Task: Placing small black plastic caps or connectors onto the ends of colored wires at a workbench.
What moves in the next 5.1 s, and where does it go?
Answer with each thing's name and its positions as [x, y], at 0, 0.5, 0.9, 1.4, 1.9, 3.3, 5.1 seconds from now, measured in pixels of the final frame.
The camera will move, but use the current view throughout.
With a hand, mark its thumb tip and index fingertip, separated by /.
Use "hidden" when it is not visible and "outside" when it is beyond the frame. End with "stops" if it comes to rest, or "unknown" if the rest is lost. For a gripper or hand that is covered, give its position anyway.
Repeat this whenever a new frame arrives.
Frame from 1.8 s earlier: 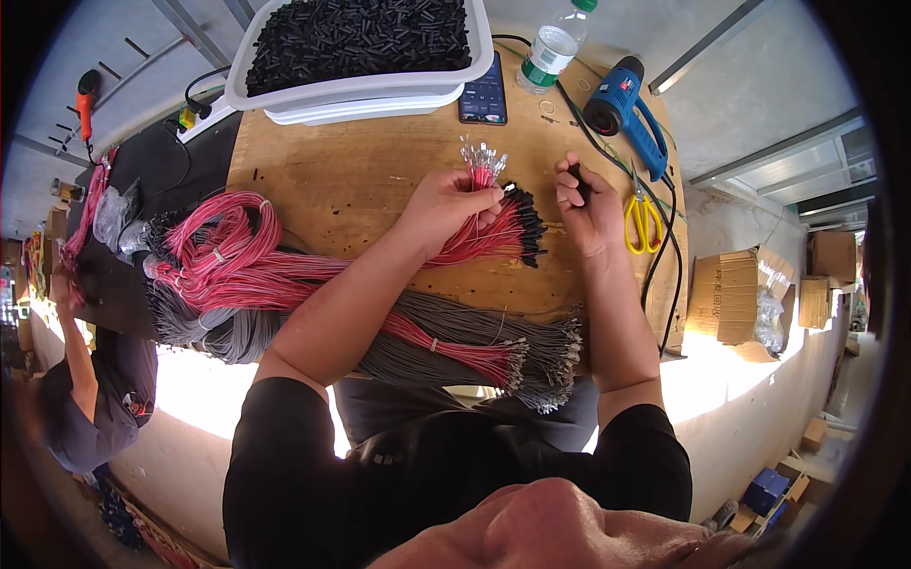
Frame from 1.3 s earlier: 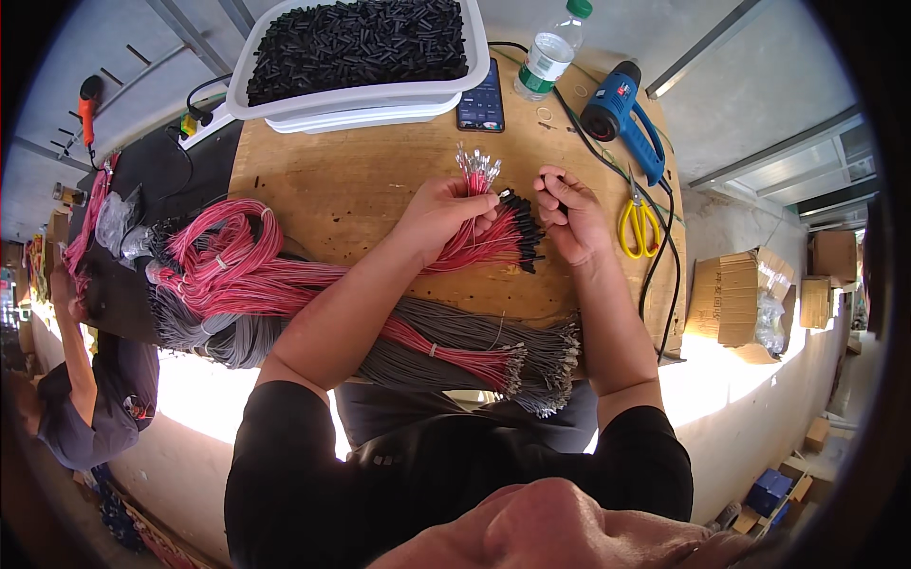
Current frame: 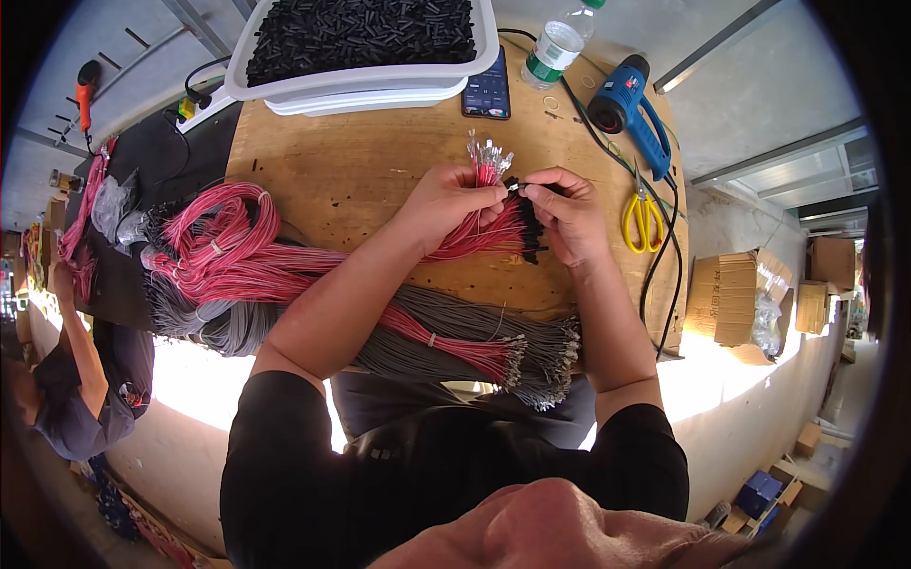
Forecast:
handful of small black caps: [551, 189] [554, 190] [554, 190] [551, 204] [551, 210] [538, 212] [540, 207]
right hand: [532, 188]/[529, 178] [532, 185]/[529, 180] [534, 185]/[530, 180] [547, 177]/[534, 178] [540, 182]/[531, 181] [517, 199]/[514, 184] [507, 207]/[507, 206]

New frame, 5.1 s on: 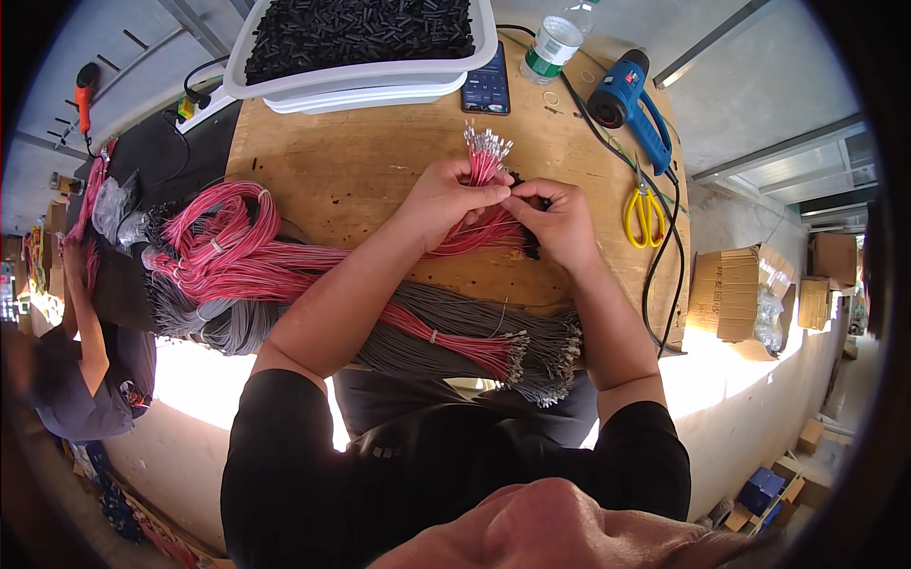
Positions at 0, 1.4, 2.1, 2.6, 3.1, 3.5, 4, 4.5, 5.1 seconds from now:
handful of small black caps: [539, 202] [572, 180] [587, 179] [555, 178] [554, 182] [555, 184] [555, 187] [560, 181] [551, 205]
right hand: [507, 202]/[507, 201] [575, 154]/[554, 150] [601, 152]/[584, 149] [540, 175]/[531, 161] [533, 181]/[530, 171] [533, 182]/[528, 173] [528, 187]/[526, 177] [542, 178]/[536, 170] [541, 176]/[529, 176]

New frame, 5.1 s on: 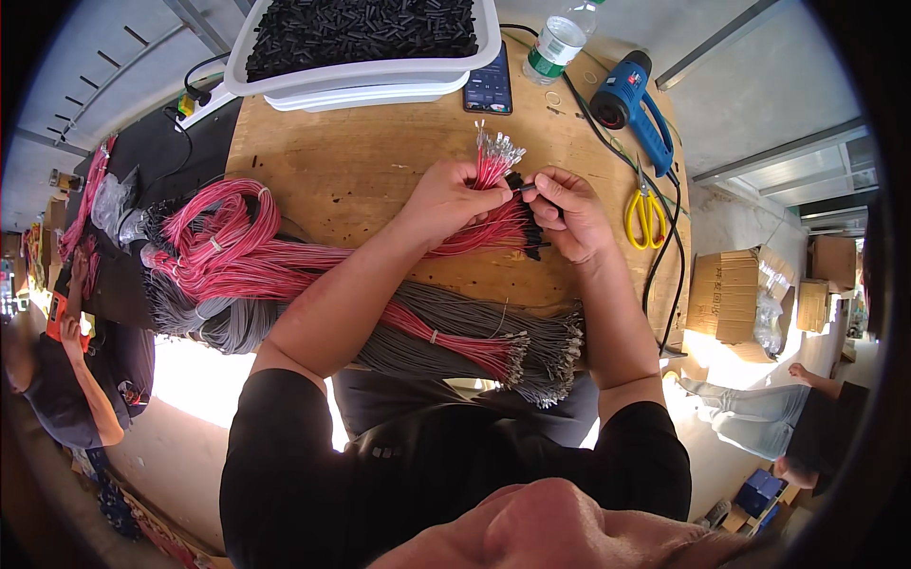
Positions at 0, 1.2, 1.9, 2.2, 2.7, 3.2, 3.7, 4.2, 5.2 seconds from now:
bundle of red wires with metal terminals: [492, 171] [492, 172] [484, 170] [483, 170] [490, 174] [468, 175] [465, 168] [467, 167] [495, 170]
handful of small black caps: [554, 206] [555, 209] [549, 199] [547, 194] [543, 187] [538, 184] [531, 181] [551, 181] [582, 187]
left hand: [509, 193]/[504, 193] [511, 197]/[506, 196] [499, 190]/[505, 181] [491, 183]/[500, 182] [499, 194]/[506, 190] [486, 197]/[485, 190] [482, 181]/[481, 177] [484, 181]/[482, 178] [507, 187]/[506, 185]
right hand: [544, 177]/[531, 177] [543, 184]/[531, 180] [555, 164]/[553, 163] [531, 177]/[526, 169] [520, 185]/[516, 178] [512, 182]/[508, 178] [504, 184]/[501, 179] [554, 158]/[545, 150] [591, 159]/[575, 156]

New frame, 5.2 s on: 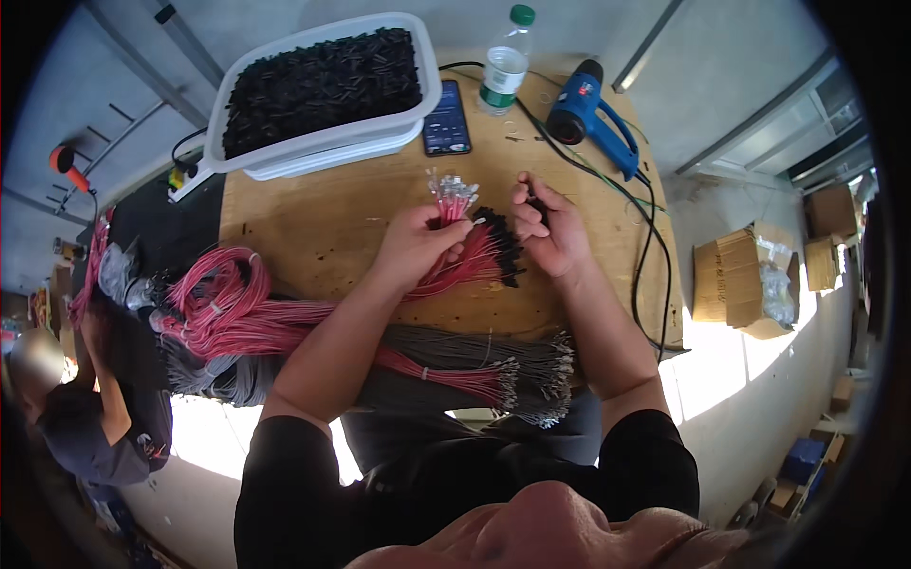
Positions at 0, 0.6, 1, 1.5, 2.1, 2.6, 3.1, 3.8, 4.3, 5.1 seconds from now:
handful of small black caps: [538, 208] [508, 208] [512, 210] [511, 213] [513, 218] [514, 229] [513, 235] [520, 211] [531, 202] [524, 218]
right hand: [542, 179]/[526, 179] [492, 212]/[484, 199] [491, 213]/[485, 203] [488, 218]/[482, 208] [488, 221]/[482, 215] [500, 203]/[488, 207] [491, 214]/[483, 215] [493, 210]/[495, 211] [533, 177]/[515, 176] [521, 189]/[506, 188]

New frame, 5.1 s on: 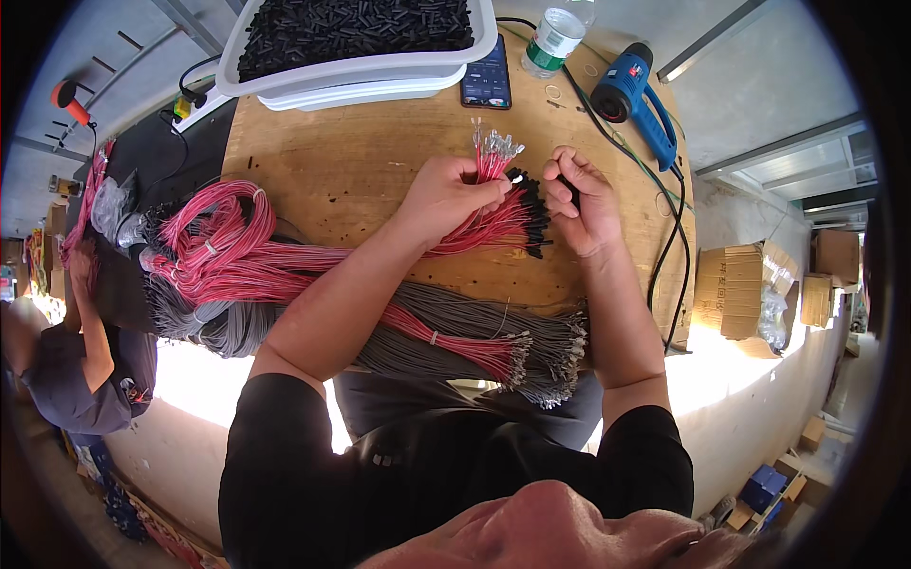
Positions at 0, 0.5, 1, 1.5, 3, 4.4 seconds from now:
handful of small black caps: [569, 189] [552, 179] [556, 182] [556, 183] [557, 193] [553, 184]
right hand: [571, 159]/[556, 154] [536, 181]/[530, 167] [531, 181]/[526, 168] [530, 181]/[526, 173] [550, 166]/[539, 167] [528, 179]/[529, 180]

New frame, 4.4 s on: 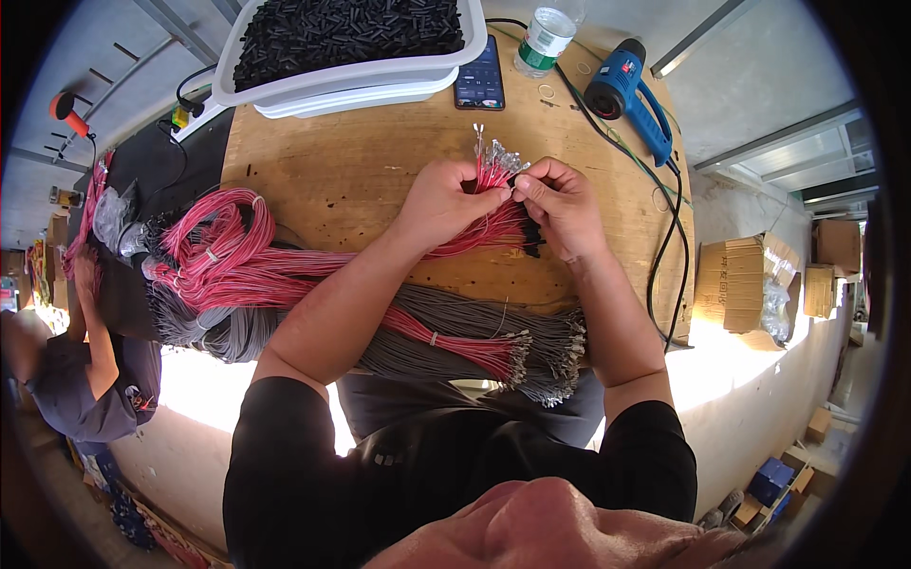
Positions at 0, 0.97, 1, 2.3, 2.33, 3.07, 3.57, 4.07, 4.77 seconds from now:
handful of small black caps: [548, 184] [568, 189] [567, 189] [555, 180] [555, 180] [556, 181] [553, 196] [550, 200] [567, 189]
right hand: [523, 179]/[524, 180] [560, 158]/[553, 145] [559, 157]/[552, 145] [531, 180]/[529, 168] [531, 181]/[528, 169] [529, 182]/[527, 173] [548, 165]/[531, 169] [539, 173]/[529, 173] [559, 157]/[551, 154]

